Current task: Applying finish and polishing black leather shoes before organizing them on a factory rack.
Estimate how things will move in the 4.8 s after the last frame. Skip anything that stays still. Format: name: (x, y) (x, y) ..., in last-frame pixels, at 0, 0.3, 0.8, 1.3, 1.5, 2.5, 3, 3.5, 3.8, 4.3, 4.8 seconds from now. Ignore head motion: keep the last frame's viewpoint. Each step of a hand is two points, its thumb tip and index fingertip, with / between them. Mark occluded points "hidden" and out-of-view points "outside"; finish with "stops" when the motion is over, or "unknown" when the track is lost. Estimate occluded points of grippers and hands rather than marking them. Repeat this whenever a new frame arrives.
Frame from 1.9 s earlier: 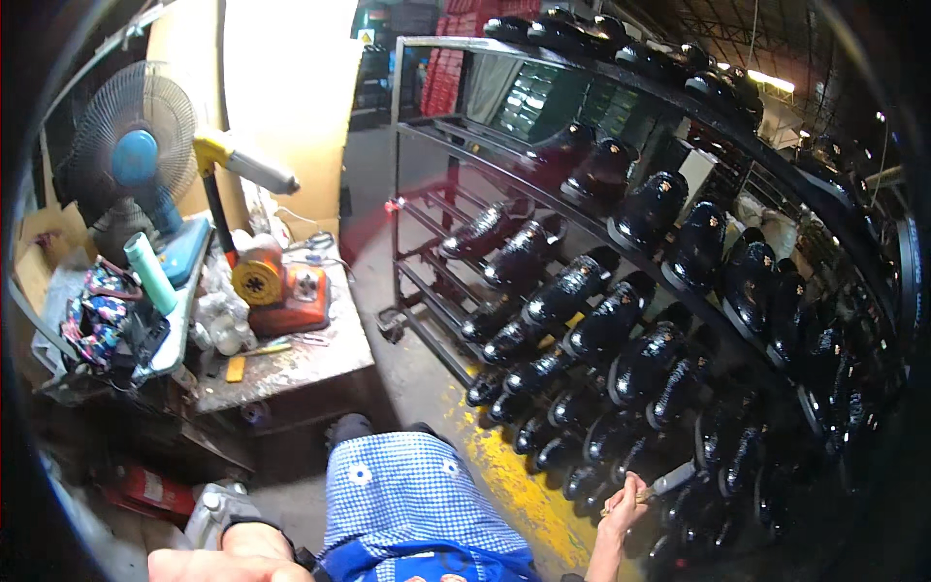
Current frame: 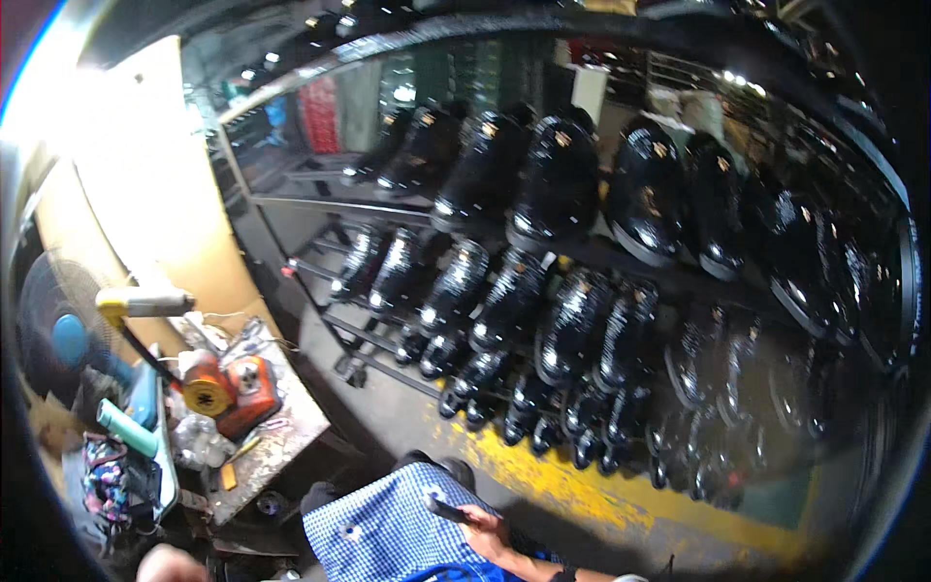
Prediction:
gray-tipped polishing tool with wooden handle: (448, 511) (481, 504) hidden hidden hidden (464, 441) (468, 449) (444, 473) (438, 488) (439, 481) (457, 481)
glossy black leather loafer: (378, 148) (378, 148) (398, 151) (318, 182) (294, 259) (355, 419) (427, 469) (408, 460) stops
right hand: (455, 517)/(458, 509) (458, 502)/(461, 495) (487, 465)/(492, 462) (497, 473)/(502, 472) (503, 479)/(508, 478) (433, 471)/(436, 454) (429, 480)/(431, 466) (464, 505)/(461, 489) (462, 511)/(461, 497) (458, 507)/(468, 509) (477, 508)/(486, 507)

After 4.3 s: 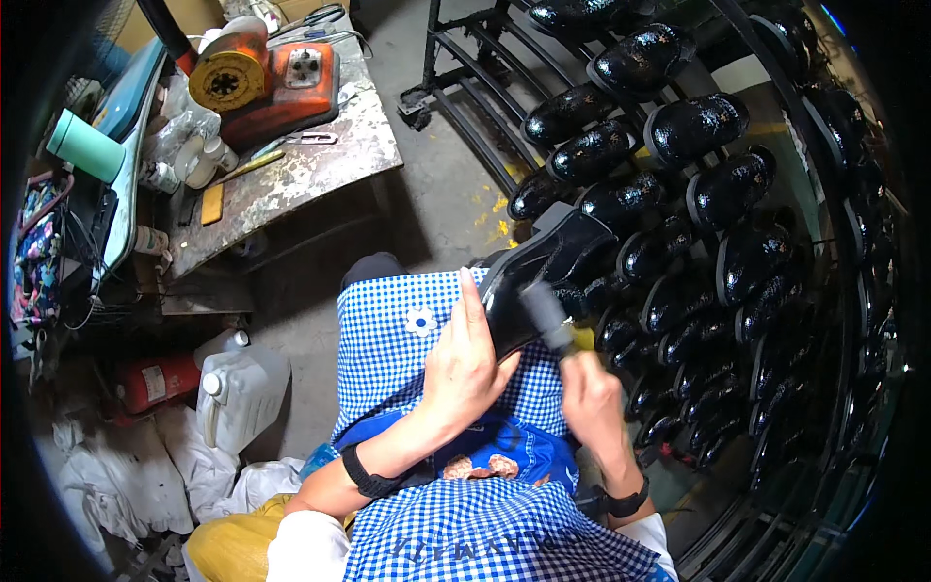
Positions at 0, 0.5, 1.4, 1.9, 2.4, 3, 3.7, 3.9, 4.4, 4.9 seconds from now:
gray-tipped polishing tool with wooden handle: (551, 322) (570, 331) (545, 351) (523, 344) (602, 304) (543, 347) (589, 312) (570, 319) (551, 331) (565, 325)
right hand: (564, 368)/(569, 374) (581, 377)/(589, 381) (566, 386)/(574, 387) (541, 374)/(551, 375) (608, 348)/(611, 355) (582, 371)/(591, 375) (589, 361)/(594, 367) (578, 360)/(584, 364) (573, 367)/(580, 369) (594, 358)/(600, 362)

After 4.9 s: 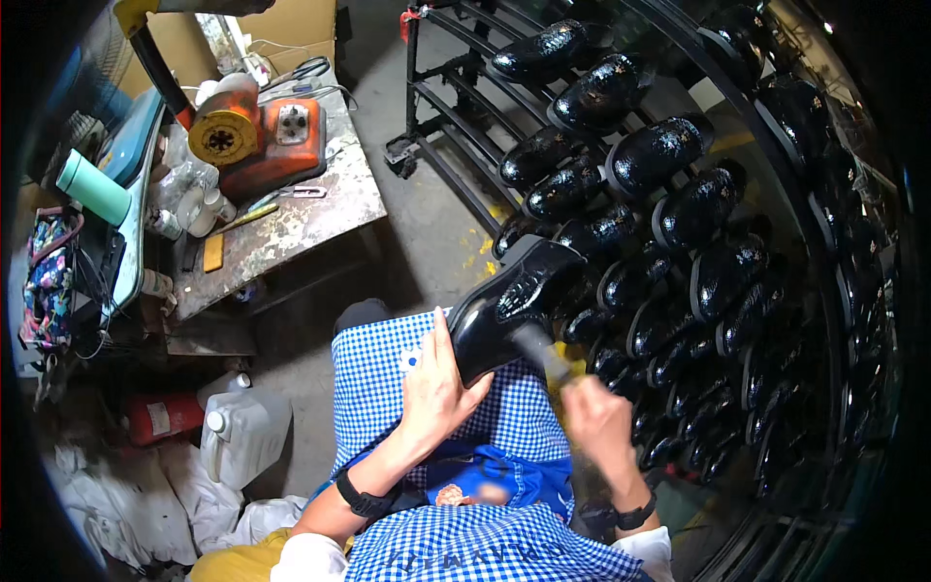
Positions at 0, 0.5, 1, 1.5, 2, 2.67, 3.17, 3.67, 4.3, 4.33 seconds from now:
gray-tipped polishing tool with wooden handle: (544, 356) (602, 334) (568, 341) (589, 342) (589, 343) (599, 337) (582, 339) (572, 332) (580, 335) (582, 336)
glossy black leather loafer: (508, 307) (492, 290) outside outside stops
glossy black leather loafer: (732, 52) (732, 52) (732, 52) (732, 52) (697, 39) (535, 233) (553, 166) (689, 14) (694, 1) (694, 1)
left hand: (484, 376)/(433, 309) (467, 358)/(417, 306) (494, 19)/(479, 21) outside (711, 43)/(687, 27) (433, 282)/(462, 236) (475, 264)/(480, 170) (708, 18)/outside (809, 133)/(779, 100) (807, 131)/(778, 95)
right hand: (575, 386)/(581, 389) (583, 368)/(572, 366) (545, 366)/(550, 359) (561, 359)/(565, 354) (559, 361)/(565, 355) (563, 352)/(569, 341) (551, 354)/(554, 345) (545, 355)/(547, 357) (554, 354)/(553, 354) (557, 355)/(556, 353)

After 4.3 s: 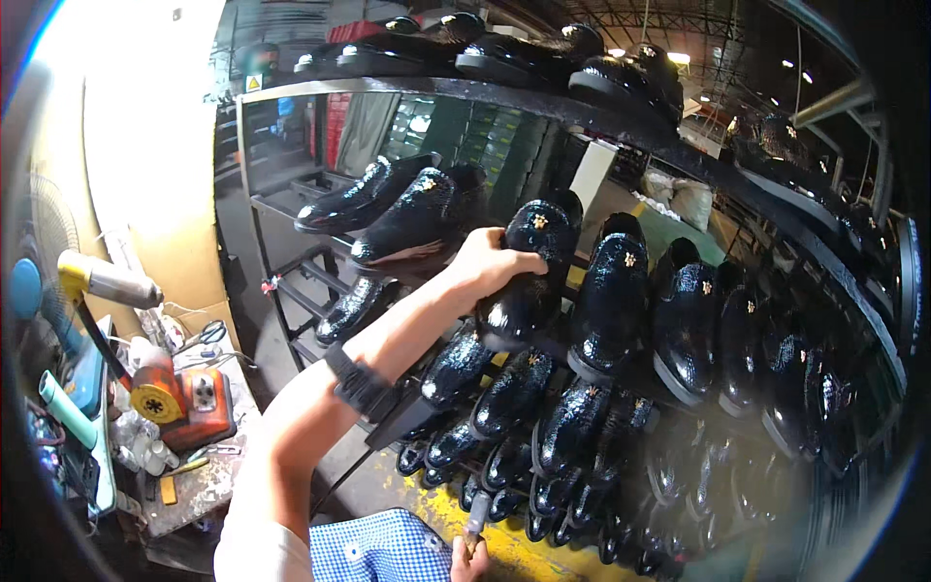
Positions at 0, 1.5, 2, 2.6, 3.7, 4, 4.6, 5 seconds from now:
gray-tipped polishing tool with wooden handle: (477, 519) (412, 537) (404, 529) (400, 520) (350, 562) (403, 519) (498, 518) (479, 520)
glossy black leather loafer: (531, 269) (325, 509) (324, 518) (328, 554) (341, 554) (336, 554) (315, 522) (295, 427)
left hand: (548, 270)/(527, 244) (323, 535)/(300, 491) (316, 548)/(272, 499) (328, 549)/(342, 549) (321, 551)/(340, 549) (306, 548)/(331, 543) (348, 569)/(354, 548) (311, 501)/(303, 477)
right hand: (458, 541)/(461, 539) (351, 568)/(377, 520) (359, 573)/(373, 526) (423, 555)/(419, 529) (387, 571)/(361, 554) (434, 554)/(421, 540) (492, 547)/(504, 530) (472, 552)/(481, 539)

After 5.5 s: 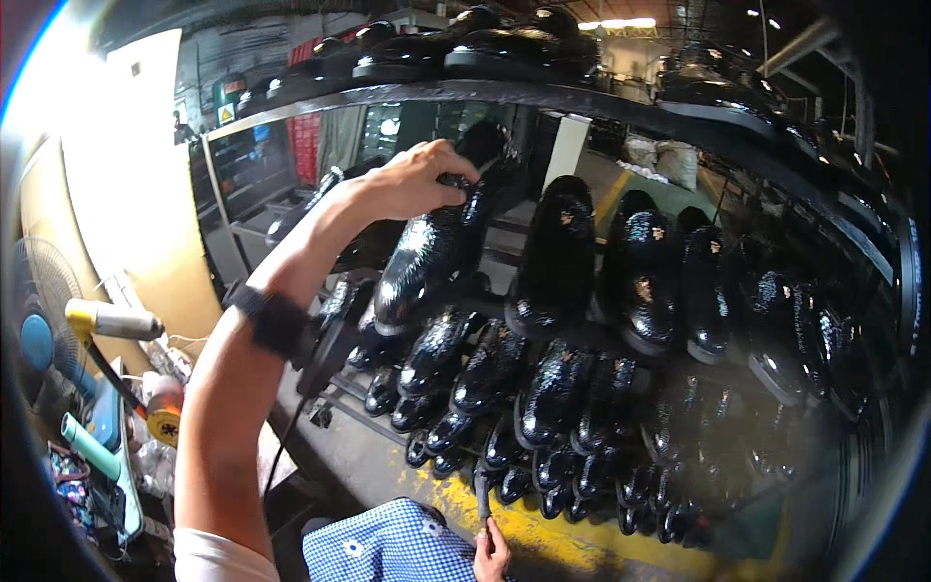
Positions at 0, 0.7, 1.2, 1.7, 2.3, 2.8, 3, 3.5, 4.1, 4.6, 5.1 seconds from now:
gray-tipped polishing tool with wooden handle: (483, 499) (493, 503) (484, 502) (477, 506) (503, 506) (507, 506) (535, 512) (596, 553) (780, 341) (695, 217) (795, 352)
glossy black leather loafer: (553, 259) (498, 347) (442, 393) (529, 290) (528, 252) stops
glossy black leather loafer: (640, 274) (640, 274) (640, 274) (640, 274) (626, 278) (591, 388) (556, 413) (552, 422) (618, 274) stops
glossy black leather loafer: (704, 285) (704, 285) (704, 285) (704, 285) (704, 285) (704, 285) (704, 285) (704, 285) (704, 285) (700, 285) (712, 384)
left hand: (454, 201)/(472, 180) (481, 407)/(457, 336) (388, 475)/(381, 457) (528, 280)/(510, 200) (658, 275)/(609, 208) (539, 472)/(525, 445) (500, 492)/(481, 473) (540, 504)/(504, 427) (458, 537)/(464, 532) stops
right hand: (483, 533)/(490, 520) (491, 532)/(498, 518) (481, 534)/(487, 521) (475, 534)/(481, 523) (497, 534)/(505, 522) (483, 533)/(489, 535) (508, 524)/(503, 538) (532, 538)/(601, 480) (711, 337)/(720, 329) (690, 256)/(717, 229) (720, 408)/(759, 371)

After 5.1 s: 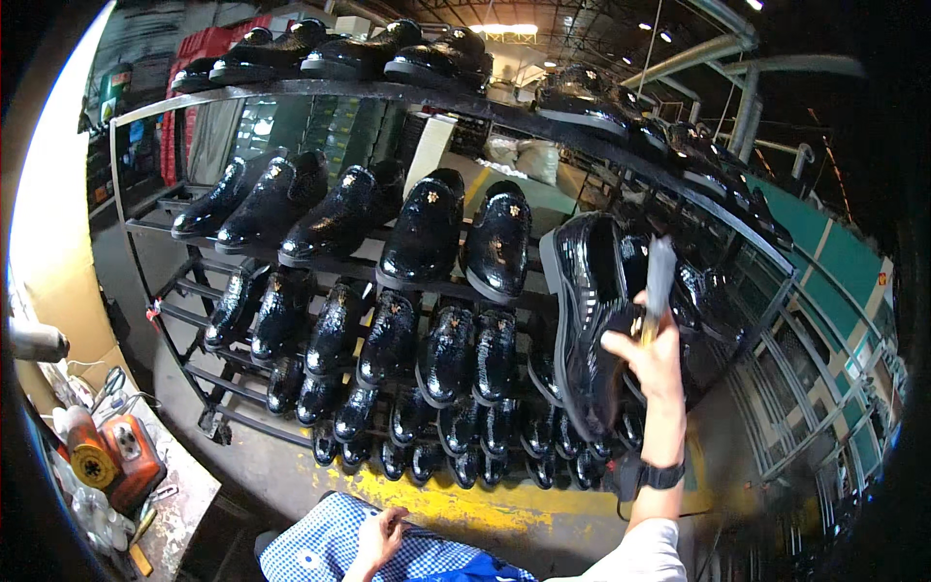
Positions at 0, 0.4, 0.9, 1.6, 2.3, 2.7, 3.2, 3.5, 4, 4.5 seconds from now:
gray-tipped polishing tool with wooden handle: (658, 287) (541, 450) (578, 417) (664, 259) (701, 384) (649, 422) (543, 455) (539, 452) (572, 477) (644, 445)
glossy black leather loafer: (591, 320) (570, 336) (589, 317) (561, 259) stops
glossy black leather loafer: (641, 273) (641, 273) (641, 273) (641, 273) (650, 292) (500, 413) (415, 508) (417, 510) (430, 515) (465, 480)
left hand: (399, 523)/(403, 516) (388, 525)/(394, 517) (384, 525)/(390, 514) (385, 527)/(393, 519) (383, 528)/(394, 521) (366, 500)/(370, 493) (368, 543)/(331, 490) (387, 543)/(336, 490) (370, 545)/(341, 496) (320, 522)/(339, 493)
right hand: (602, 336)/(630, 305) (576, 414)/(583, 403) (583, 379)/(608, 362) (643, 280)/(655, 277) (655, 373)/(654, 370) (599, 451)/(581, 420) (508, 498)/(496, 446) (504, 497)/(494, 443) (523, 508)/(517, 454) (575, 470)/(570, 430)

